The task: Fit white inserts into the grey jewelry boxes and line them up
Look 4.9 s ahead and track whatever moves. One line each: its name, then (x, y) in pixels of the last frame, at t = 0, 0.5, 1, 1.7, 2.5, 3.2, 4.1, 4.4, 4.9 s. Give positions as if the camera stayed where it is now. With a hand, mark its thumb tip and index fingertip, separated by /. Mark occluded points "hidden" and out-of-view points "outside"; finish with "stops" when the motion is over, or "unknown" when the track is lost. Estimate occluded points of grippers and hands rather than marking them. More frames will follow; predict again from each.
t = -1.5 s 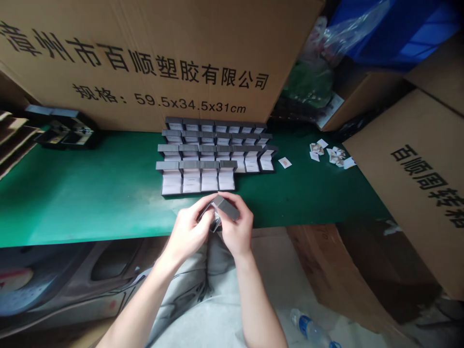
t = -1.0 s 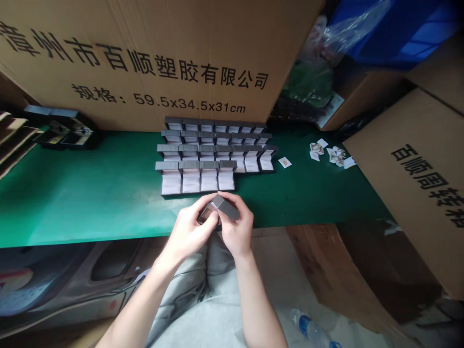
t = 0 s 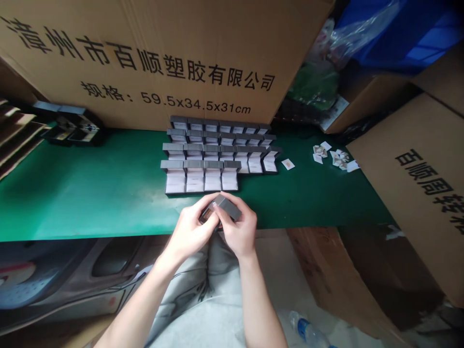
white square insert pad: (288, 164) (288, 164) (288, 164) (288, 164) (288, 164) (288, 164) (290, 165) (289, 171) (292, 180)
left hand: (222, 209)/(223, 197) (222, 212)/(222, 197) (217, 209)/(222, 196) (220, 212)/(222, 195) (230, 221)/(225, 190) stops
right hand: (217, 208)/(219, 196) (216, 214)/(216, 196) (220, 208)/(217, 195) (224, 205)/(222, 199) (231, 199)/(228, 197) (284, 190)/(278, 186) (282, 180)/(286, 167) (281, 181)/(287, 166) (295, 181)/(294, 170)

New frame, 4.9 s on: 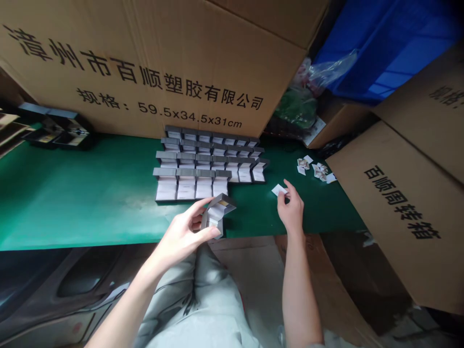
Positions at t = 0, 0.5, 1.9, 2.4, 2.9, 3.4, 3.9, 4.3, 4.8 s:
white square insert pad: (279, 190) (258, 205) (219, 207) (229, 206) (227, 209) (217, 218) (214, 216) stops
left hand: (221, 228)/(216, 200) (222, 229)/(216, 199) (220, 227)/(213, 197) (218, 227)/(204, 194) (219, 227)/(204, 196) (221, 232)/(209, 199) (218, 229)/(208, 196) (220, 228)/(210, 193) (221, 230)/(212, 194)
right hand: (281, 192)/(281, 181) (258, 207)/(262, 203) (223, 215)/(220, 215) (237, 213)/(237, 208) (229, 219)/(231, 204) (217, 220)/(219, 220) (216, 221)/(216, 223) (219, 220)/(217, 223) (224, 217)/(221, 222)

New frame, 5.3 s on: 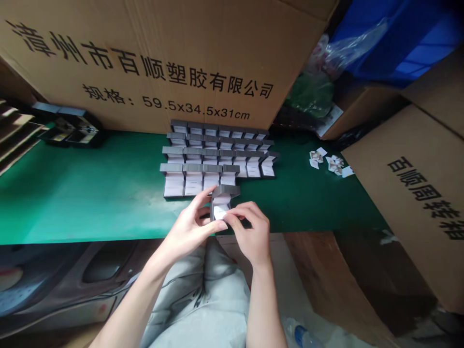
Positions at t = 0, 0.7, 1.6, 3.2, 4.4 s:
grey hinged jewelry box: (223, 202) (223, 203) (222, 205) (220, 231) (218, 212)
white square insert pad: (221, 212) (220, 211) (220, 212) (214, 233) hidden
left hand: (229, 222)/(219, 188) (222, 214)/(215, 186) (220, 209)/(216, 189) unknown
right hand: (229, 212)/(225, 217) (227, 212)/(224, 215) (234, 205)/(232, 209) (231, 236)/(231, 207) (302, 185)/(301, 180)

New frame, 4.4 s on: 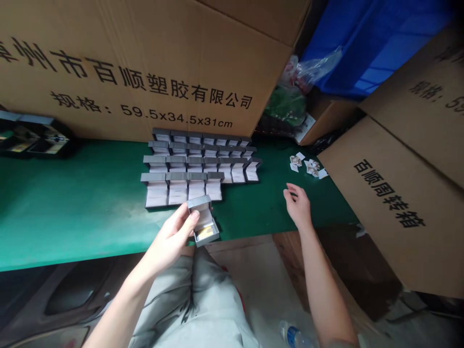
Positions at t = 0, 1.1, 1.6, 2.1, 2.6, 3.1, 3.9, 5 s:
grey hinged jewelry box: (204, 220) (202, 220) (203, 220) (203, 219) (205, 219) (203, 217) (200, 210) (206, 217)
bunch of white insert pads: (297, 160) (280, 164) (271, 177) (248, 207) (219, 222) (217, 220) (215, 221) (215, 231)
left hand: (204, 211)/(198, 220) (202, 209)/(200, 217) (203, 211)/(200, 218) (205, 209)/(199, 216) (207, 217)/(209, 207) (206, 215)/(207, 205) (203, 215)/(198, 193) (207, 214)/(207, 199)
right hand: (284, 189)/(284, 184) (280, 172)/(279, 167) (268, 182)/(279, 177) (248, 211)/(259, 204) (223, 226)/(228, 210) (216, 234)/(222, 207) (216, 231)/(219, 209) (216, 238)/(220, 218)

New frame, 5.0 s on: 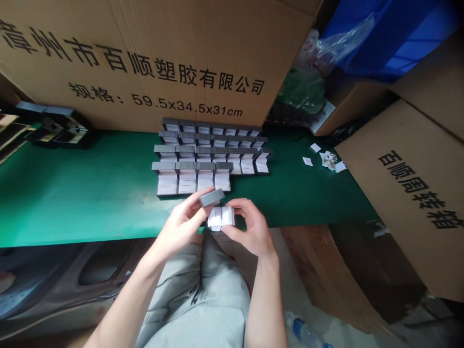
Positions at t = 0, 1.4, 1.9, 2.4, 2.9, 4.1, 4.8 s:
left hand: (215, 203)/(215, 189) (212, 207)/(208, 184) (212, 210)/(208, 184) (215, 214)/(210, 185) (217, 214)/(212, 187) (216, 215)/(213, 188) (212, 207)/(213, 188)
right hand: (223, 227)/(228, 208) (220, 218)/(222, 209) (223, 215)/(219, 206) (223, 213)/(219, 203) (225, 214)/(220, 206) (220, 217)/(216, 210) (230, 216)/(223, 213)

